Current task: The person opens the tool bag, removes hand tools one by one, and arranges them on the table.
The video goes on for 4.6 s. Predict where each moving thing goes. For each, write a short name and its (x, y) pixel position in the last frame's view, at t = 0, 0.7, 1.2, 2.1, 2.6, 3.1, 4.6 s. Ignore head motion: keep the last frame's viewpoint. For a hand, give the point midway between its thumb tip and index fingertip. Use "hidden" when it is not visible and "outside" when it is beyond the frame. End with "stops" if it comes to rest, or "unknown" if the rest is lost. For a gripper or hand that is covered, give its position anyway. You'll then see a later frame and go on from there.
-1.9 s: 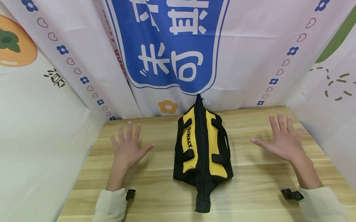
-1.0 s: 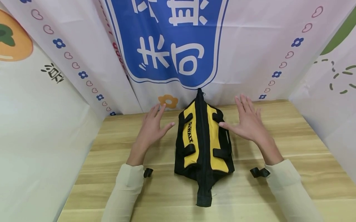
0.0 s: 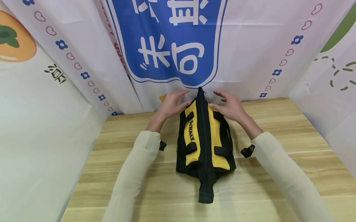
left hand: (185, 97) (192, 91) (194, 90) (195, 90) (195, 90) (194, 90) (192, 89)
right hand: (206, 98) (200, 92) (199, 91) (199, 91) (200, 92) (200, 96) (203, 118)

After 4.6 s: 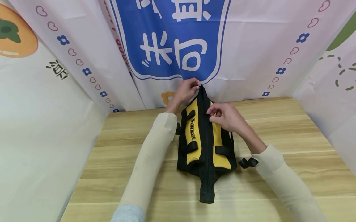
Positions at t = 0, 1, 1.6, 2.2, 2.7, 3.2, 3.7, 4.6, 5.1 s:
left hand: (194, 87) (194, 86) (193, 86) (192, 87) (192, 106) (198, 118) (195, 119) (170, 121) (163, 122)
right hand: (205, 116) (205, 123) (209, 157) (210, 164) (208, 130) (203, 126) (208, 125) (230, 126) (240, 124)

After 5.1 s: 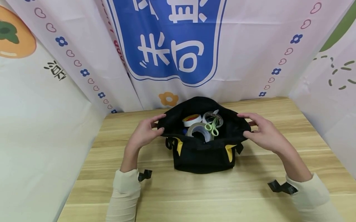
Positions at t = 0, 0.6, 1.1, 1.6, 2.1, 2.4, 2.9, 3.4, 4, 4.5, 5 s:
large clear packing tape roll: (199, 133) (199, 133) (199, 133) (199, 133) (199, 133) (199, 133) (198, 137) (199, 138) (200, 135) (201, 143) (203, 143)
left hand: (160, 122) (167, 122) (169, 122) (166, 122) (165, 123) (166, 123) (166, 123) (166, 123) (166, 121) (170, 117) (170, 126)
right hand: (236, 124) (227, 122) (220, 119) (212, 112) (194, 117) (188, 121) (187, 126) (187, 129) (194, 122) (196, 128) (197, 128)

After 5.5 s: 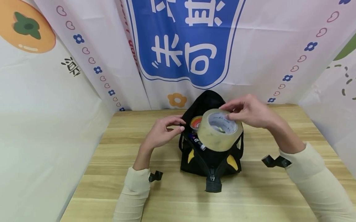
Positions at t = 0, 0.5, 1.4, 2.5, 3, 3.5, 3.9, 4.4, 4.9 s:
large clear packing tape roll: (220, 129) (246, 112) (269, 111) (257, 120) stops
right hand: (219, 115) (250, 100) (274, 104) (261, 114) (259, 108) (236, 101) (220, 100) (200, 111) (194, 123)

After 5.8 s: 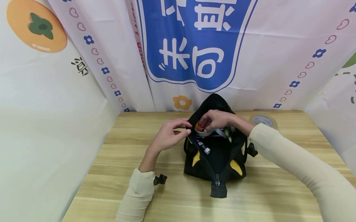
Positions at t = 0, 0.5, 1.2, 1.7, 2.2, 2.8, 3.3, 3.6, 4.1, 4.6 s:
white tape roll with yellow core: (204, 129) (202, 128) (204, 128) (208, 119) (226, 108) (258, 109) (280, 112) (285, 116) (282, 119) (271, 119)
right hand: (197, 128) (197, 134) (200, 130) (206, 123) (224, 114) (253, 114) (273, 116) (279, 118) (275, 122) (265, 123)

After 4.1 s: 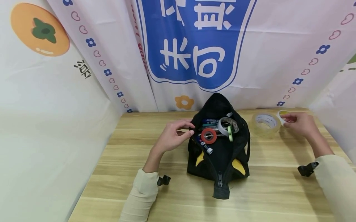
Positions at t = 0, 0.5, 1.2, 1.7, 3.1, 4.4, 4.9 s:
white tape roll with yellow core: (285, 118) (275, 117) stops
right hand: (278, 121) (268, 122) (263, 112) (246, 110) (204, 121) (207, 126) (206, 124)

